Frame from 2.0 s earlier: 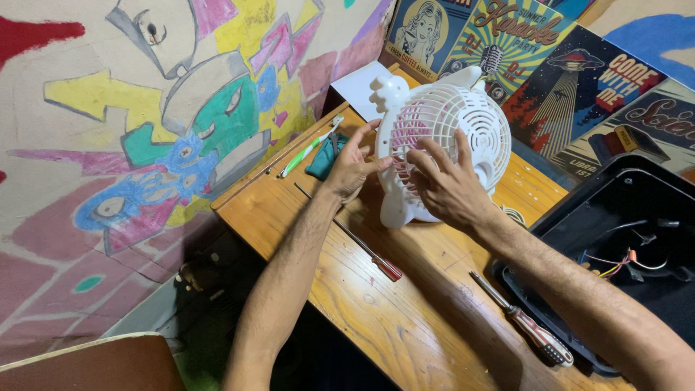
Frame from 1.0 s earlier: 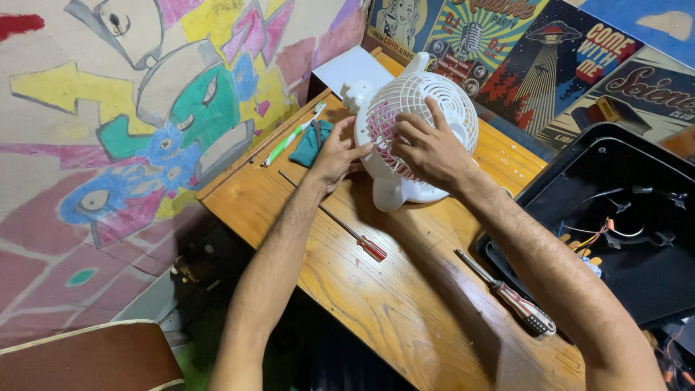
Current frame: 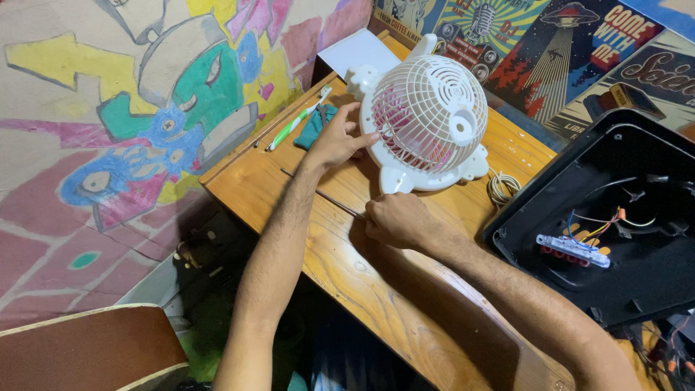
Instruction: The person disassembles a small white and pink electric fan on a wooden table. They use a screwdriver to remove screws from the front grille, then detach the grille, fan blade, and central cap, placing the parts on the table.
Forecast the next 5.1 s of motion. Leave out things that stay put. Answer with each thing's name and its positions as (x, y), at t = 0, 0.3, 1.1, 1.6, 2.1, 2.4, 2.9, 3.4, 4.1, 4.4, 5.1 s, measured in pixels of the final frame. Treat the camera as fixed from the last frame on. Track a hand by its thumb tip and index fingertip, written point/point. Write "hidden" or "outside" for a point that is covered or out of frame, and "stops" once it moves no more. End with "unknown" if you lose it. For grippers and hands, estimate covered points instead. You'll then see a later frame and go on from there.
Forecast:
white domed fan grille: (427, 117) (427, 115) (418, 107) (411, 109) (407, 110) (405, 110) (406, 114) (413, 112) (418, 110) (417, 110) (424, 107)
white fan body with pink blade: (416, 139) (416, 137) (410, 134) (406, 133) (400, 131) (399, 132) (400, 133) (404, 133) (409, 133) stops
long red-handled screwdriver: (350, 211) (380, 188) (465, 62) (418, 42) (387, 30) (393, 30) (393, 26) (397, 24) (427, 20) (420, 24) (423, 13)
left hand: (377, 137)/(359, 105) (377, 136)/(352, 97) (365, 129)/(357, 108) (358, 112)/(356, 106) (355, 109)/(353, 105) (352, 112)/(353, 107) (353, 114)/(354, 106) (361, 112)/(357, 101) (368, 118)/(364, 106) (366, 112)/(365, 106) (373, 112)/(368, 100)
right hand: (374, 222)/(382, 220) (402, 197)/(407, 191) (519, 30)/(508, 35) outside outside outside outside outside outside outside outside

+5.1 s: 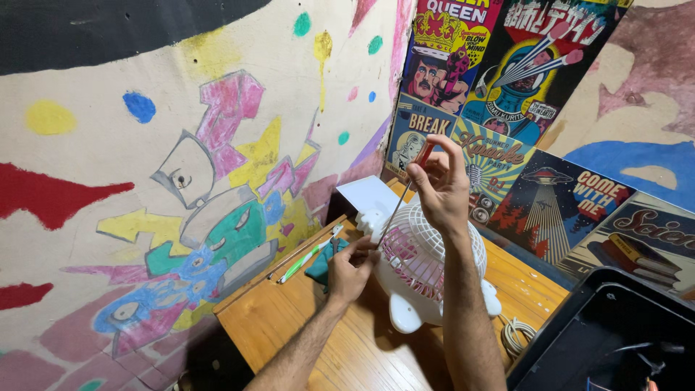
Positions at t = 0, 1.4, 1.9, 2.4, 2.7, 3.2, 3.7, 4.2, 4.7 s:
long red-handled screwdriver: (407, 189) (411, 201) (420, 201) (413, 198) (415, 199) (409, 215) (413, 217) (406, 228) (400, 229)
left hand: (377, 253)/(372, 241) (372, 248)/(372, 244) (373, 251)/(373, 243) (373, 248)/(373, 244) (373, 250)/(373, 245) (368, 257)/(370, 251) (380, 268)/(367, 248) (378, 276)/(366, 254) (377, 279)/(364, 258)
right hand: (413, 166)/(428, 139) (424, 167)/(430, 153) (438, 175)/(442, 159) (439, 163)/(444, 145) (426, 164)/(442, 152) (439, 188)/(436, 169) (441, 194)/(445, 172) (425, 211)/(427, 195) (420, 216)/(408, 202)

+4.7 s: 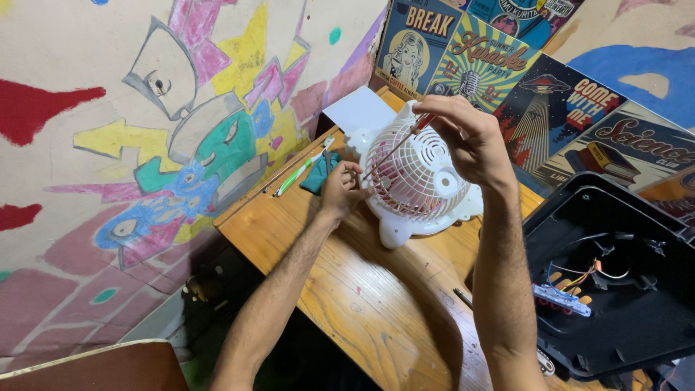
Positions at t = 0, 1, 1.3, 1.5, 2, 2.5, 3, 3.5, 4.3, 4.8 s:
right hand: (428, 125)/(418, 108) (429, 128)/(420, 108) (427, 132)/(420, 115) (436, 132)/(418, 112) (416, 127)/(425, 110) (411, 124)/(405, 106) (407, 124)/(409, 101) (412, 124)/(408, 100) (405, 132)/(411, 110) (416, 123)/(409, 104)

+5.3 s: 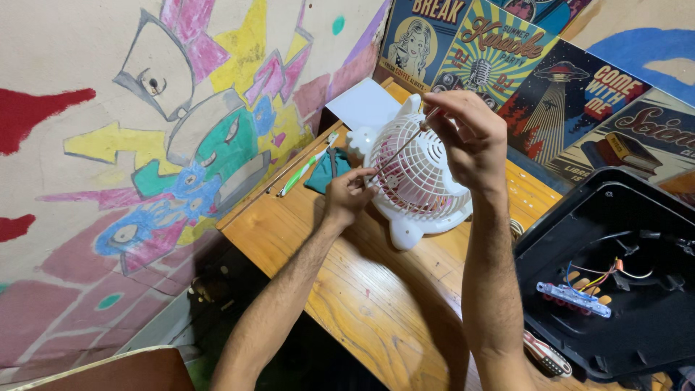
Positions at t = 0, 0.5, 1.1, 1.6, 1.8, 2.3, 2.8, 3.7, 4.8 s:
long red-handled screwdriver: (413, 138) (411, 144) (403, 145) (410, 140) (405, 142) (408, 142) (391, 147) stops
right hand: (426, 123)/(429, 99) (420, 127)/(426, 108) (412, 126)/(406, 108) (412, 109)/(427, 109) (410, 122)/(411, 107) (402, 118)/(423, 117) (385, 128)/(379, 106) (390, 133)/(376, 96) (381, 135)/(402, 124)

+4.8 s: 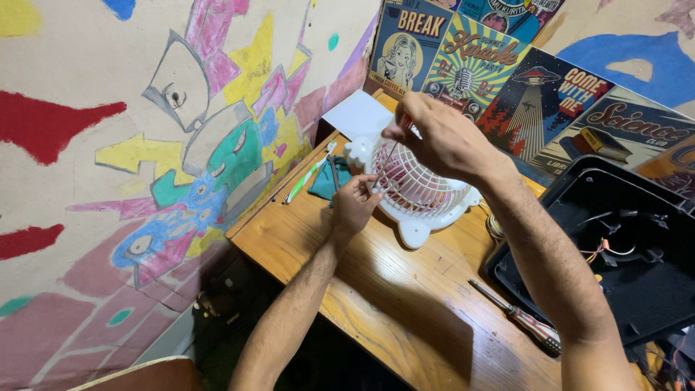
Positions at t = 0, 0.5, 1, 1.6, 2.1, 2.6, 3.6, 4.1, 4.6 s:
white domed fan grille: (420, 178) (424, 171) (423, 173) (423, 174) (422, 174) (423, 172) (424, 168) (429, 166) (429, 166)
long red-handled screwdriver: (393, 150) (406, 142) (403, 145) (407, 145) (410, 149) (415, 150) (428, 153) (441, 173) (410, 220)
right hand: (386, 137)/(403, 126) (415, 129)/(407, 114) (401, 126)/(391, 93) (408, 131)/(408, 102) (414, 141)/(398, 116) (415, 133)/(407, 98) (440, 137)/(434, 115) (485, 184)/(483, 175) (443, 249)/(444, 240)

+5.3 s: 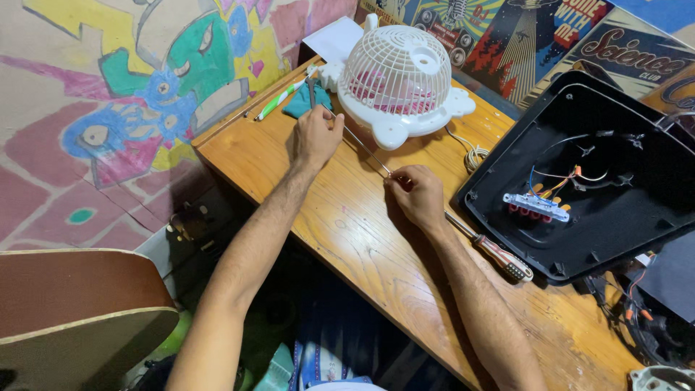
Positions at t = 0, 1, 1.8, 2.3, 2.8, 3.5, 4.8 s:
white domed fan grille: (396, 74) (400, 72) (393, 64) (395, 63) (400, 59) (420, 46) (461, 23)
white fan body with pink blade: (392, 98) (392, 98) (392, 98) (392, 98) (392, 98) (382, 107) (363, 67)
long red-handled screwdriver: (369, 153) (384, 159) stops
left hand: (339, 117)/(328, 120) (386, 96)/(370, 72) (385, 82)/(365, 70) (382, 87)/(368, 74) (395, 87)/(377, 68) (345, 67)/(337, 62) (363, 102)/(385, 87)
right hand: (388, 182)/(393, 176) (412, 142)/(425, 130) (413, 88)/(417, 86) (401, 88)/(417, 88) (413, 78)/(426, 82) (454, 59)/(463, 63) (500, 46)/(504, 52)

